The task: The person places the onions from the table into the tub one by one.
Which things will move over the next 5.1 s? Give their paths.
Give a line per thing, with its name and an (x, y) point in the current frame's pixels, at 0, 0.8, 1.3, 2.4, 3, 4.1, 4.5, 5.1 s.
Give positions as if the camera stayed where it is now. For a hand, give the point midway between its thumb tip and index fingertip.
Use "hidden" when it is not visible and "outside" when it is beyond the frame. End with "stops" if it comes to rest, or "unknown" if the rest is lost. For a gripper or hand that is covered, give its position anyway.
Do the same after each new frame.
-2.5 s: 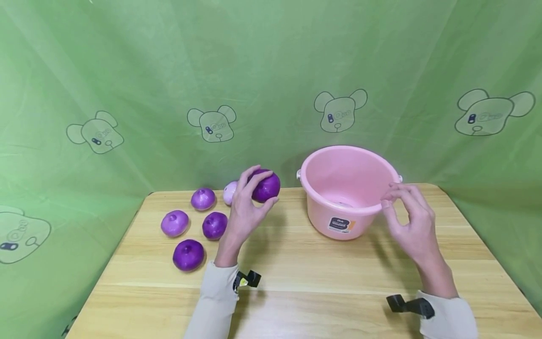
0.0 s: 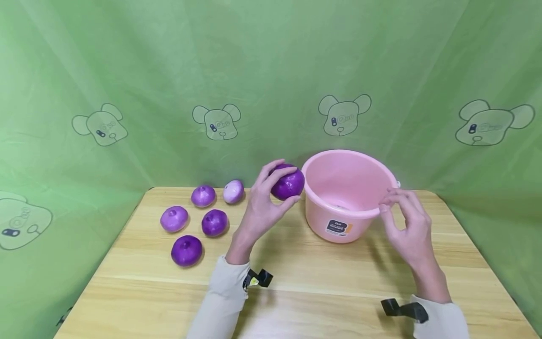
purple onion: (287, 182) (295, 180) (302, 179) (315, 179) (324, 181) (334, 183) stops
left hand: (311, 183) (319, 181) (326, 181) (338, 182) (347, 183) (355, 186) stops

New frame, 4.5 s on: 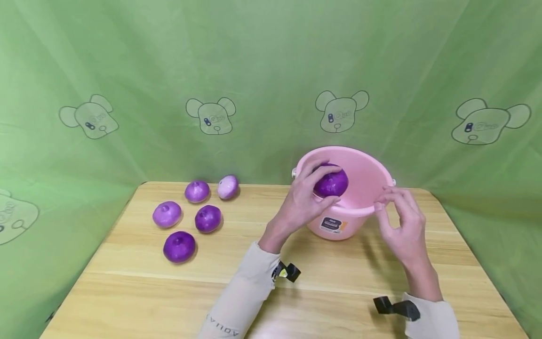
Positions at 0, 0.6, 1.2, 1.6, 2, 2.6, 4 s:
purple onion: (330, 182) (331, 184) (325, 190) (321, 194) stops
left hand: (352, 184) (352, 185) (352, 187) (351, 188) (348, 189) (339, 190) (304, 183)

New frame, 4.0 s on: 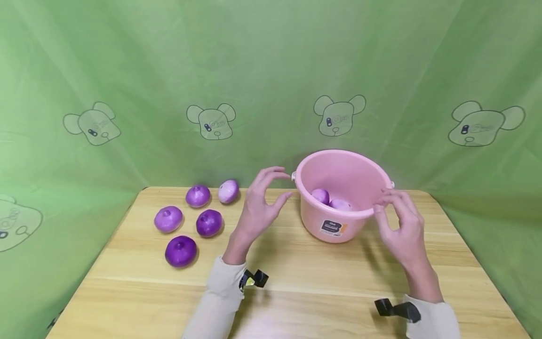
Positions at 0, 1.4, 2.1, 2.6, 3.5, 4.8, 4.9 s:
left hand: (303, 185) (269, 179) (258, 180) (248, 185) (240, 194) (240, 204) (240, 204)

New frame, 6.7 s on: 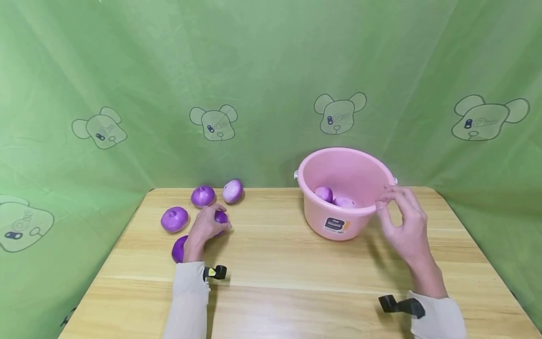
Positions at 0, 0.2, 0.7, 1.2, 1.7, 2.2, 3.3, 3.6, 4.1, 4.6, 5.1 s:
purple onion: (216, 222) (216, 222) (217, 221) (218, 218) (218, 215) (218, 211) (219, 204) (220, 202) (222, 200) (230, 197) (238, 194)
left hand: (241, 218) (242, 219) (243, 220) (244, 218) (244, 214) (243, 211) (244, 203) (245, 201) (247, 198) (256, 194) (263, 190)

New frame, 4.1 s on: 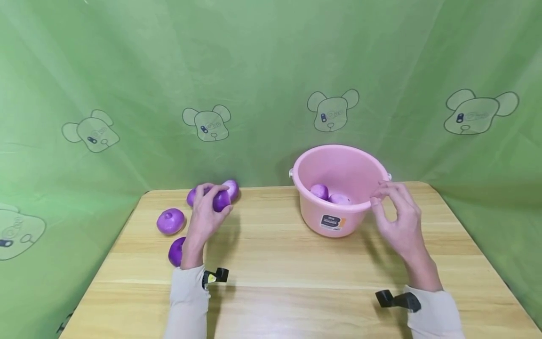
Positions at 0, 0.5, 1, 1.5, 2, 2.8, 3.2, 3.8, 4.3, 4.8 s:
purple onion: (218, 201) (225, 197) (233, 194) (244, 184) (250, 177) (251, 176) (256, 173) (262, 170) (268, 171) (275, 171)
left hand: (243, 197) (251, 193) (258, 190) (269, 180) (276, 173) (276, 171) (279, 169) (283, 169) (287, 169) (294, 170)

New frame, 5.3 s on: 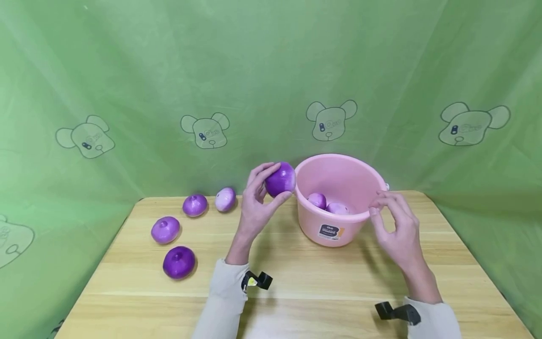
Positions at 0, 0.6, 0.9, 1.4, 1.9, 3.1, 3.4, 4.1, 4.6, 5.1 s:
purple onion: (279, 180) (289, 178) (298, 177) (312, 179) (338, 205) stops
left hand: (298, 179) (308, 176) (317, 176) (332, 180) (338, 186) (325, 198) (317, 203) (303, 216) (286, 224) (276, 228)

